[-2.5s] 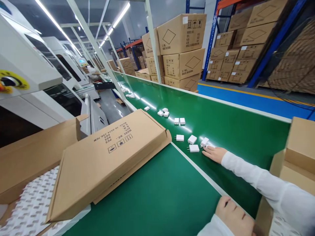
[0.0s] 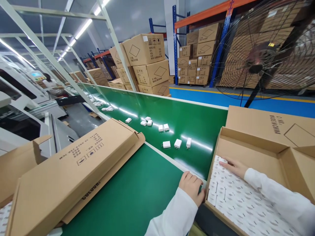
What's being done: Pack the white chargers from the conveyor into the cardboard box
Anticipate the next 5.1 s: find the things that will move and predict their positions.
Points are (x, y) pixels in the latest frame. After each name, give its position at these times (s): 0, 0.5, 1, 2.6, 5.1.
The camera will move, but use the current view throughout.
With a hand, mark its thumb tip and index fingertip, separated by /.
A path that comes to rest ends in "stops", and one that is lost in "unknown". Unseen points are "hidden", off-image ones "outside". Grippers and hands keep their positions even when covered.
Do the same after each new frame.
pair of white chargers: (163, 128) (163, 128) (163, 128) (163, 128) (187, 140)
right hand: (219, 161)/(218, 160) (201, 142)/(192, 141) (195, 145)/(196, 148) unknown

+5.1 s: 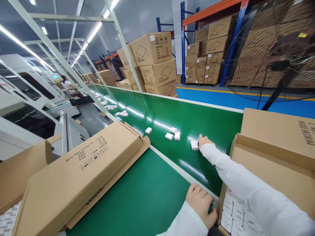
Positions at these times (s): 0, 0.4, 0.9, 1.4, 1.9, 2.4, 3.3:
pair of white chargers: (195, 145) (191, 145) outside hidden (303, 209) hidden hidden
white charger: (177, 136) (177, 136) (177, 136) (177, 136) (177, 136) (177, 136) (193, 137)
right hand: (195, 142)/(196, 139) (190, 147)/(192, 138) outside/(258, 227) outside (307, 211)/(291, 197) (244, 158)/(240, 158) (196, 138)/(200, 135)

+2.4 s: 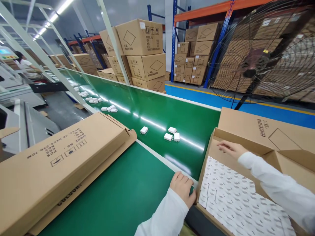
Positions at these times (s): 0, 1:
white charger: (177, 136) (182, 130)
right hand: (219, 147)/(216, 148) (181, 132)/(185, 129)

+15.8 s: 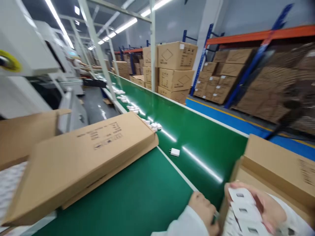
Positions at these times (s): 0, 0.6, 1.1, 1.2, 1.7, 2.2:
bunch of three white chargers: (246, 211) outside outside outside hidden hidden

